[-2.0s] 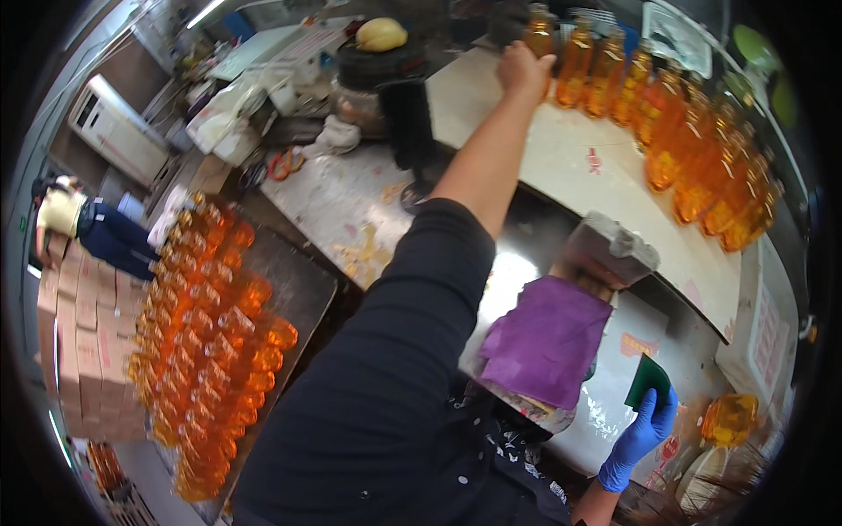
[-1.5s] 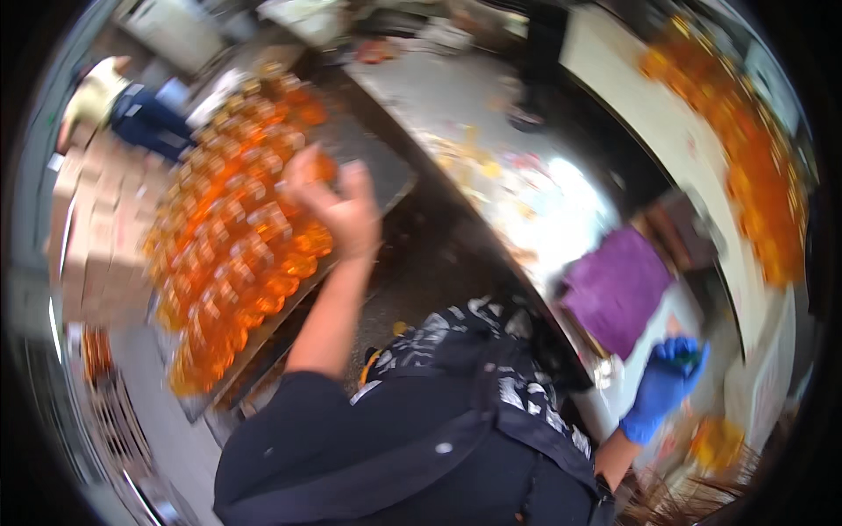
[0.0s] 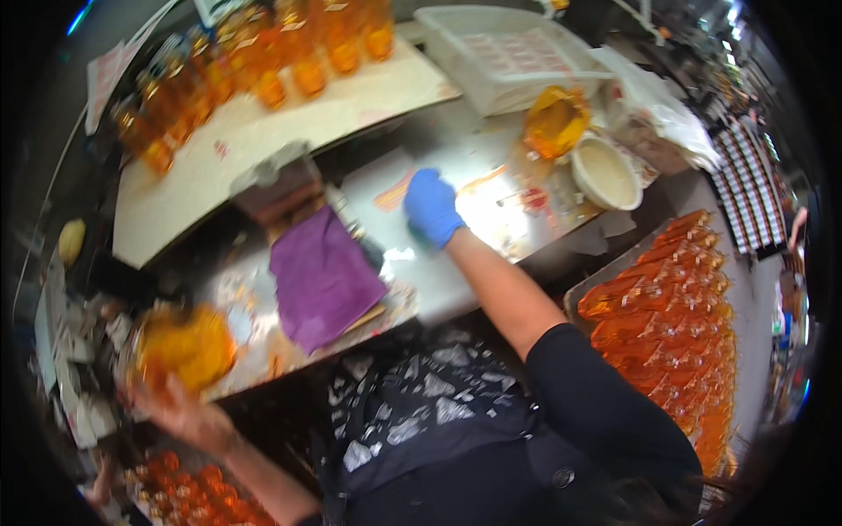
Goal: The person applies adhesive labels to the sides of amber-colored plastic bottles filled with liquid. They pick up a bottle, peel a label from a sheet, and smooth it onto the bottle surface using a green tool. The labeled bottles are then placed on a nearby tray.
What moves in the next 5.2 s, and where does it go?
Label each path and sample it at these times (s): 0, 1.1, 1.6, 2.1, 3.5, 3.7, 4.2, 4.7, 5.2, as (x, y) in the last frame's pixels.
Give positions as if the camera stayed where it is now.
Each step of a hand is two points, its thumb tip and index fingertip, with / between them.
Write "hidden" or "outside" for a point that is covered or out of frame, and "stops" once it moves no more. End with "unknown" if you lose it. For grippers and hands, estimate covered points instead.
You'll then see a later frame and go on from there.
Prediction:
green scraper: (418, 231) (503, 305) (527, 321) (600, 219) (477, 219) (435, 238) (353, 246) (365, 270) (363, 259)
amber bottle: (184, 350) (274, 229) (274, 229) (274, 229) (274, 229) (274, 229) (275, 235) (275, 235) (283, 235)
white backing sheet: (418, 230) (428, 238) (450, 253) (491, 217) (471, 236) stops
translucent gold-lettered label: (393, 193) (393, 193) (405, 195) (424, 204) (335, 234) (282, 209) (290, 209) (295, 221) (307, 229)
left hand: (170, 382)/(134, 372) (242, 241)/(201, 223) (409, 200)/(437, 163) (420, 194)/(414, 178) (290, 220)/(297, 211) (249, 202)/(244, 195) (292, 232)/(237, 216) (291, 244)/(252, 222) (256, 196)/(247, 202)
right hand: (414, 195)/(422, 184) (490, 261)/(516, 247) (510, 278)/(516, 269) (571, 197)/(569, 181) (452, 168)/(452, 155) (395, 185)/(391, 169) (290, 209)/(300, 217) (298, 242)/(301, 229) (291, 210)/(314, 211)

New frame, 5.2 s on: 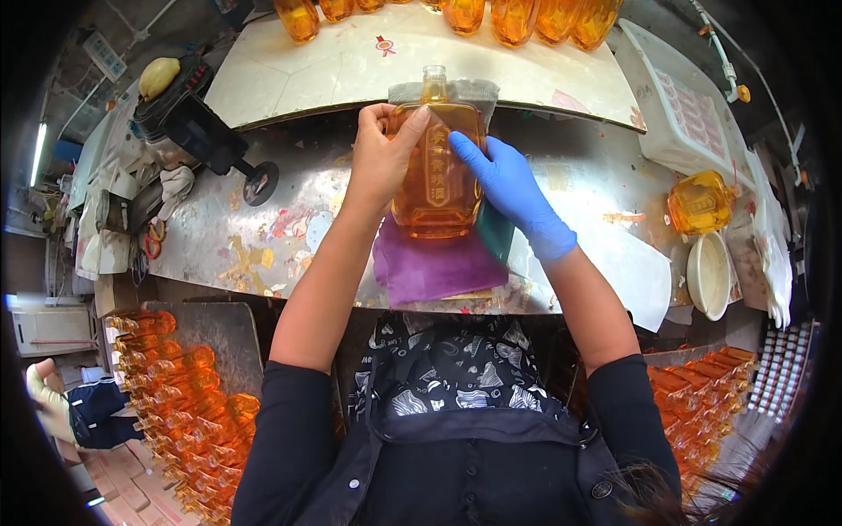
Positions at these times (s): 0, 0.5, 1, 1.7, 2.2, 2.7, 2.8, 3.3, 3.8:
green scraper: (495, 230) (496, 261) (493, 253) (491, 263) (489, 263) (488, 263) (488, 263) (519, 207) (431, 119)
left hand: (421, 109)/(400, 109) (441, 179)/(409, 136) (436, 123)/(401, 109) (438, 137)/(409, 115) (430, 125)/(409, 110) (419, 119)/(407, 110) (416, 118)/(406, 110) (439, 174)/(412, 135) (435, 189)/(412, 132)
right hand: (451, 143)/(464, 155) (449, 192)/(453, 171) (453, 166)/(467, 170) (453, 180)/(468, 177) (451, 182)/(468, 178) (449, 180)/(466, 173) (451, 177)/(466, 174) (547, 177)/(516, 181) (446, 119)/(445, 98)

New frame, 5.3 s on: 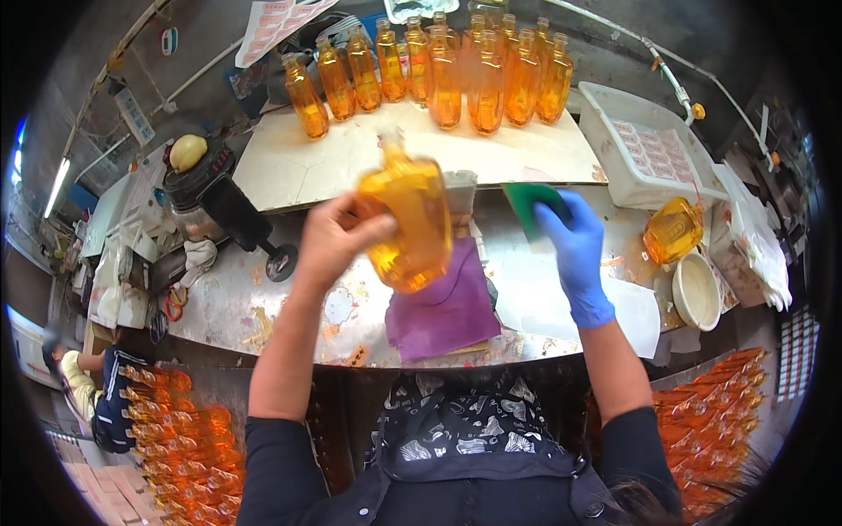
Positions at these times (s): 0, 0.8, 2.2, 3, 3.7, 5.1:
green scraper: (531, 206) (633, 367) (732, 232) (702, 185) (717, 241) (707, 251)
amber bottle: (405, 221) (401, 91) (410, 97) stops
white backing sheet: (583, 300) (559, 306) (759, 241) (750, 243) stops
sheet of pink and gold labels: (651, 151) (651, 151) (651, 151) (647, 155) (638, 176) (649, 162)
left hand: (388, 217)/(384, 205) (399, 84)/(358, 71) (548, 233)/(540, 183) (629, 163)/(613, 173) (584, 173)/(575, 170) (608, 148)/(608, 145)
right hand: (538, 210)/(542, 196) (652, 339)/(654, 338) (734, 192)/(727, 197) (704, 144)/(692, 141) (712, 213)/(700, 207) (698, 218)/(686, 215)

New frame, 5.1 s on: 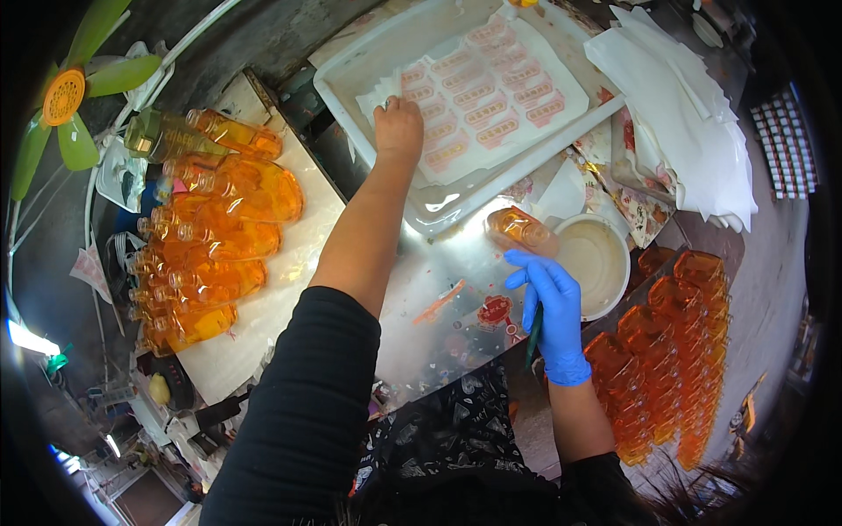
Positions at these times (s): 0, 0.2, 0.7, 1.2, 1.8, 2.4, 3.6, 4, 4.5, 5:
green scraper: (534, 334) (528, 337) (480, 332) (439, 314) (495, 381) (535, 343) (589, 252) (607, 247) (541, 329) (548, 317)
sheet of pink and gold labels: (476, 99) (476, 99) (358, 168) (337, 307) (435, 367) (437, 342) (431, 339) (431, 339) (434, 313) (435, 308)
left hand: (409, 117)/(407, 111) (414, 109)/(410, 102) (332, 197)/(331, 199) (303, 366)/(303, 364) (362, 373)/(356, 371) (357, 357)/(357, 353) (372, 375)/(364, 369) (375, 375)/(367, 368) stops
right hand: (533, 266)/(514, 259) (525, 269)/(507, 262) (476, 258)/(440, 267) (416, 281)/(417, 282) (495, 358)/(488, 360) (531, 314)/(540, 305) (577, 225)/(570, 226) (611, 213)/(614, 211) (539, 296)/(555, 288) (529, 291)/(551, 279)

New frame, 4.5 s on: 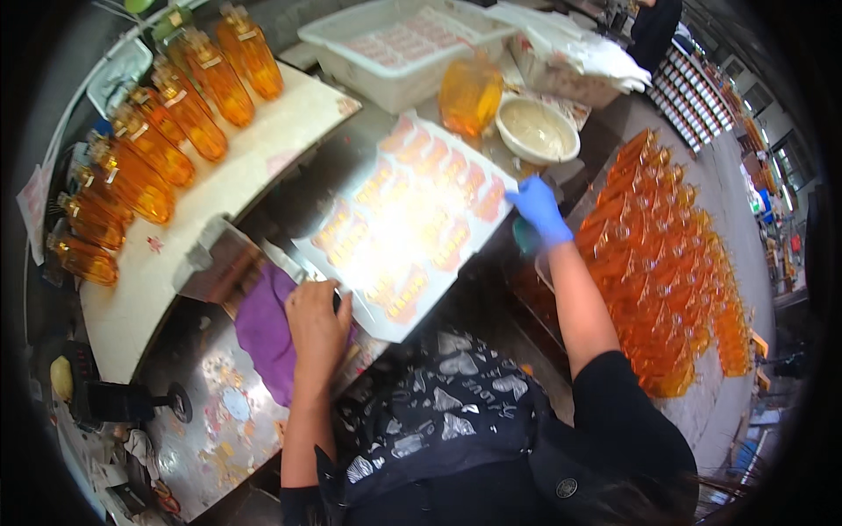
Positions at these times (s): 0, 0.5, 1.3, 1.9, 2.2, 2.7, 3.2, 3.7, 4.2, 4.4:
green scraper: (525, 235) (526, 221) (516, 210) (417, 259) (383, 278) (425, 311) (409, 310) (347, 321) (329, 292) (361, 321)
amber bottle: hidden hidden hidden outside outside outside (192, 376) (247, 307) (241, 313) (246, 308)
translucent gold-lettered label: hidden (488, 203) (494, 167) (338, 253) (311, 279) (347, 301) (328, 302) (272, 342) (254, 295) (258, 294)
left hand: (345, 298)/(335, 288) (346, 293)/(336, 284) (348, 289)/(337, 282) (195, 486)/(185, 491) outside outside (157, 360)/(152, 334) (209, 284)/(220, 274) (254, 311)/(227, 293) (245, 307)/(229, 291)
right hand: (508, 190)/(520, 185) (497, 189)/(513, 181) (505, 153)/(504, 147) (347, 224)/(341, 222) (311, 249)/(306, 250) (357, 284)/(348, 279) (335, 282)/(324, 277) (259, 320)/(262, 314) (237, 272)/(250, 222) (272, 303)/(288, 267)

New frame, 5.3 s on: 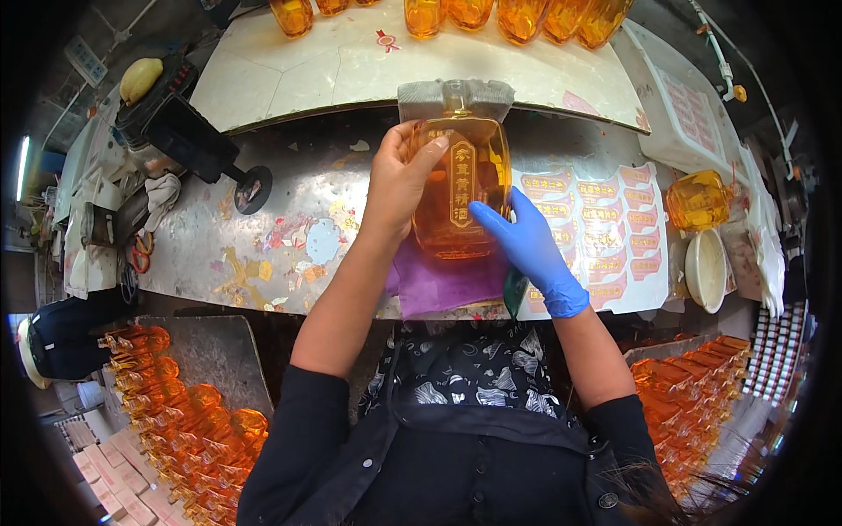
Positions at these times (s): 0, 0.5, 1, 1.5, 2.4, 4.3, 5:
green scraper: (514, 292) (515, 290) (530, 267) (547, 227) (447, 148) (699, 110) (602, 329)
left hand: (441, 136)/(430, 125) (442, 133)/(428, 124) (434, 135)/(425, 127) (463, 203)/(428, 150) (433, 180)/(426, 152) (142, 312)/(138, 342) (113, 287)/(101, 305)
right hand: (473, 208)/(486, 201) (473, 208)/(485, 200) (545, 182)/(510, 196) (559, 202)/(535, 196) (478, 165)/(473, 158) (673, 57)/(669, 48) (626, 292)/(614, 317)

